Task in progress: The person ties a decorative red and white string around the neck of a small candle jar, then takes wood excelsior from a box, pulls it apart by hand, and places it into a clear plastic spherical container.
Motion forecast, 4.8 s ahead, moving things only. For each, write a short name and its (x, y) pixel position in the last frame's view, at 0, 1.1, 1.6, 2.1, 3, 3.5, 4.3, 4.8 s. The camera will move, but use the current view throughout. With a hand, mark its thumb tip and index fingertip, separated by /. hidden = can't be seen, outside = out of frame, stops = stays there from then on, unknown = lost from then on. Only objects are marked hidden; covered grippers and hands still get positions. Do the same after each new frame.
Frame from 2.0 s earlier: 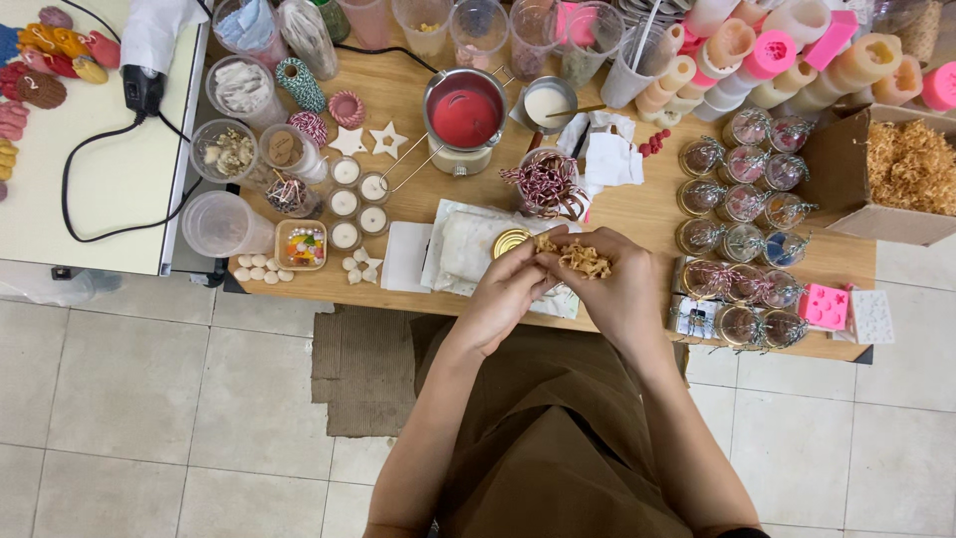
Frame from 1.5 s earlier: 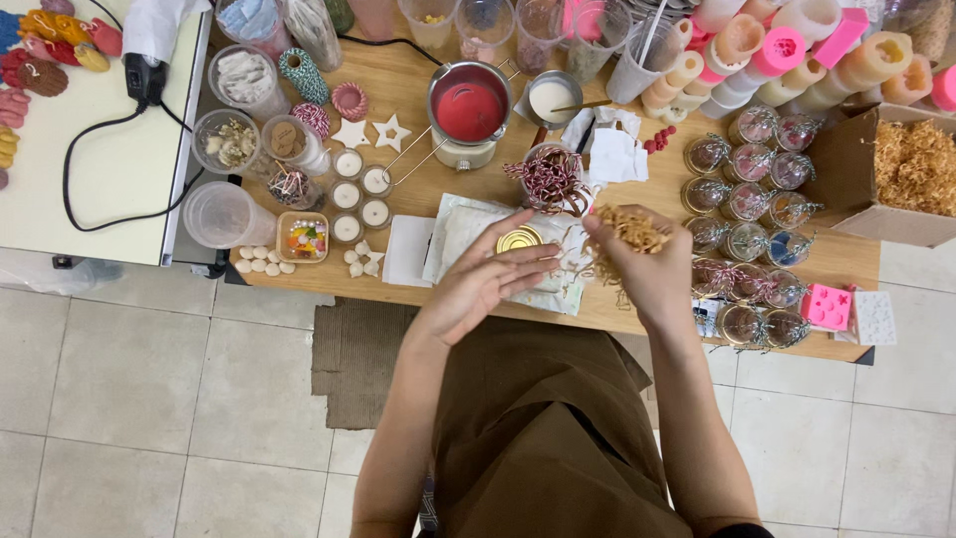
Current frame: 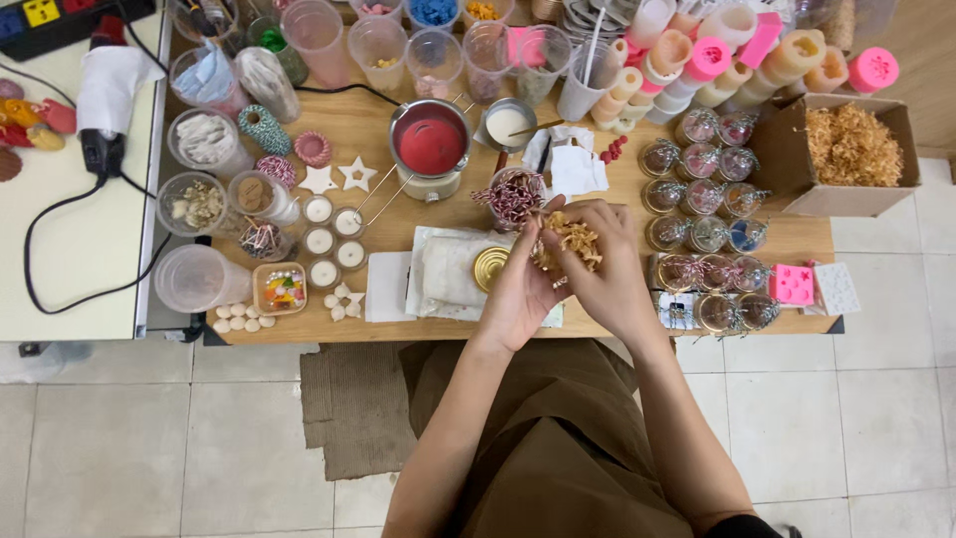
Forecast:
clump of wood excelsior: (569, 244) (541, 252) (545, 295) (549, 312) (534, 257) (434, 230) (516, 236) (584, 241)
small tuft of wood excelsior: hidden hidden hidden hidden (611, 262) (712, 235) (913, 130) hidden
left hand: (525, 226)/(558, 202) (521, 215)/(542, 214) (545, 259)/(541, 252) (557, 272)/(567, 288) (533, 228)/(531, 233) (426, 215)/(434, 213) (513, 235)/(532, 212) (567, 230)/(576, 190)
right hand: (559, 244)/(564, 221) (633, 258)/(631, 249) (622, 290)/(599, 281) (590, 263)/(571, 270) (592, 241)/(585, 229) (742, 187)/(716, 210) (955, 72)/(944, 79) (576, 264)/(611, 186)

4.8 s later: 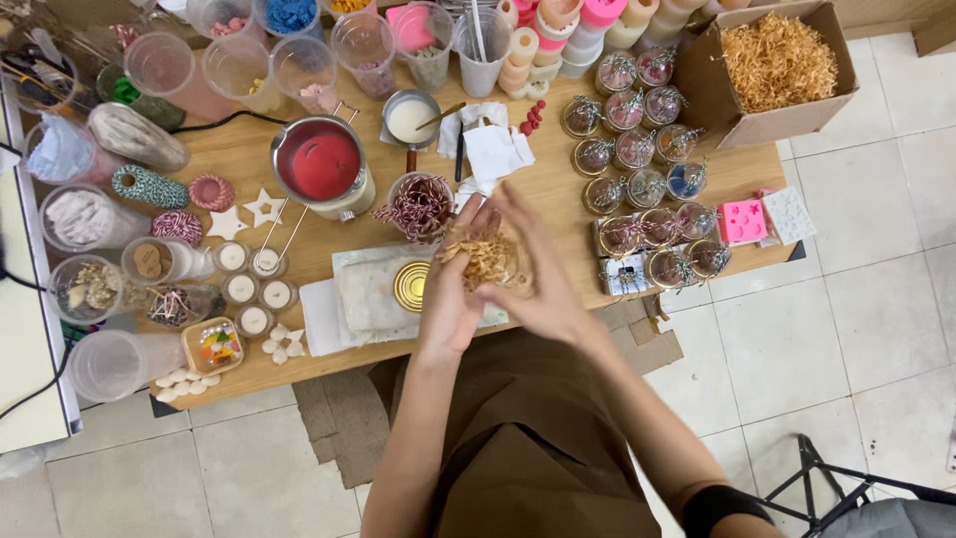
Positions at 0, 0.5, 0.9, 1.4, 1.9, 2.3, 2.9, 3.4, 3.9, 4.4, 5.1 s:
clump of wood excelsior: (485, 259) (539, 257) (552, 243) (555, 240) (499, 289) (481, 307) (482, 279) hidden hidden hidden hidden
left hand: (468, 248)/(474, 200) (441, 249)/(453, 237) (422, 251)/(443, 254) (448, 252)/(474, 217) (477, 258)/(493, 222) (470, 261)/(484, 252) (446, 270)/(423, 211) (447, 257)/(487, 225) (438, 252)/(435, 199) (388, 286)/(423, 202) (422, 273)/(506, 248)
right hand: (477, 288)/(496, 199) (548, 221)/(527, 220) (579, 190)/(555, 219) (577, 190)/(549, 165) (528, 266)/(528, 185) (521, 215)/(461, 211) (502, 249)/(475, 229) (482, 257)/(487, 234) (448, 295)/(435, 231) (406, 358)/(393, 285) (415, 331)/(371, 288)

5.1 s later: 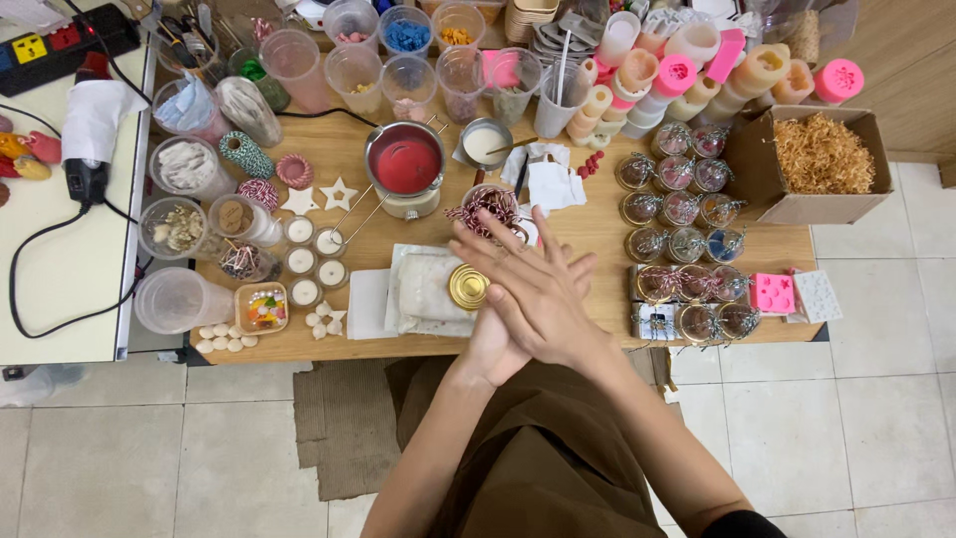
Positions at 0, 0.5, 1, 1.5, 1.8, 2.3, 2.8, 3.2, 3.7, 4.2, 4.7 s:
clump of wood excelsior: hidden hidden hidden hidden hidden (488, 295) (502, 255) (480, 267) stops
left hand: (490, 250)/(570, 240) (489, 256)/(542, 233) (452, 260)/(498, 208) (472, 260)/(536, 233) (485, 260)/(542, 239) (465, 230)/(517, 224) (449, 247)/(481, 238) (479, 270)/(480, 261) (486, 278)/(479, 260) (487, 281)/(481, 273) (491, 279)/(483, 264)
right hand: (491, 285)/(460, 242) (484, 292)/(452, 244) (472, 305)/(441, 252) (455, 331)/(424, 275) (471, 305)/(441, 251) (517, 222)/(497, 203) (508, 271)/(508, 253) (501, 284)/(500, 246) (504, 283)/(498, 264) stops

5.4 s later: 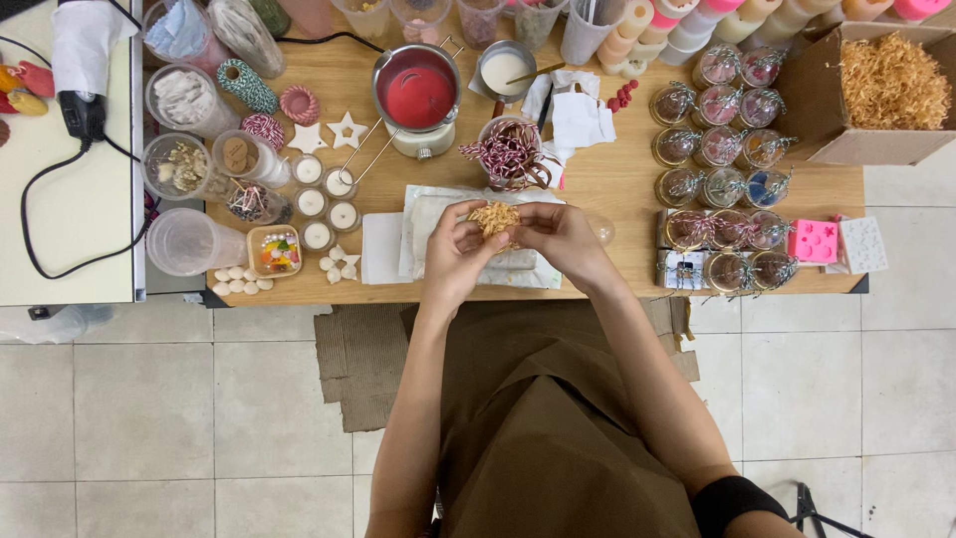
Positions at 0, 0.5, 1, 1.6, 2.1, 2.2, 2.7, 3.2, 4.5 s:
left hand: (504, 236)/(485, 204) (498, 236)/(485, 214) (502, 231)/(486, 206) (490, 226)/(473, 195) (476, 225)/(453, 195) (459, 225)/(443, 201) (468, 261)/(466, 244) (458, 253)/(468, 233) (468, 241)/(464, 213)

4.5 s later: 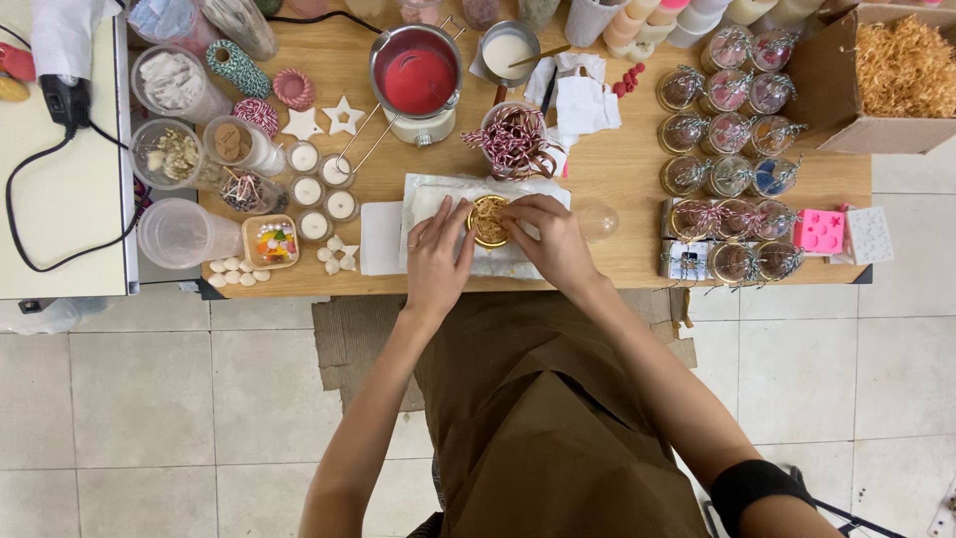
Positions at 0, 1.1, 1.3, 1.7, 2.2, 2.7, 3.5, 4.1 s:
left hand: (471, 233)/(466, 205) (493, 259)/(497, 228) (491, 260)/(490, 228) (493, 257)/(492, 222) (495, 260)/(494, 221) (487, 258)/(484, 223) (483, 238)/(485, 231) (487, 229)/(487, 213)
right hand: (507, 224)/(503, 210) (509, 237)/(509, 209) (508, 237)/(507, 218) (522, 231)/(522, 198) (502, 252)/(511, 210) (526, 245)/(522, 202) (506, 235)/(503, 223) (508, 231)/(503, 217)

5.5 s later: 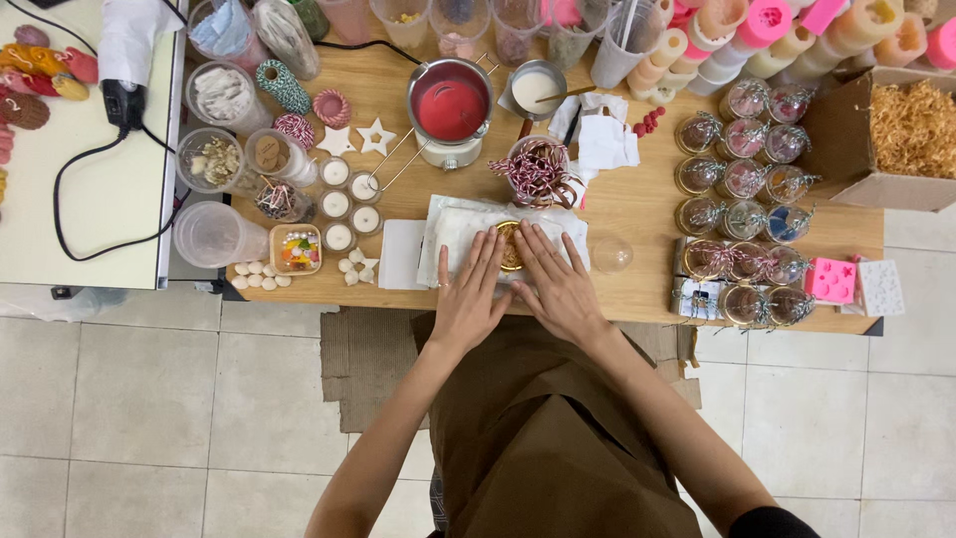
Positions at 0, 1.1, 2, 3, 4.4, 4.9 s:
brown flower-shaped candle: (24, 111) (24, 111) (24, 111) (18, 115) (490, 231) (495, 240)
left hand: (513, 288)/(499, 239) (498, 286)/(493, 258) (90, 185)/(28, 175) (23, 98)/outside (511, 240)/(469, 192) (520, 250)/(483, 205)
right hand: (514, 283)/(521, 231) (501, 278)/(498, 225) (468, 273)/(464, 240) (503, 240)/(499, 215) (641, 258)/(664, 230) (672, 290)/(694, 262)

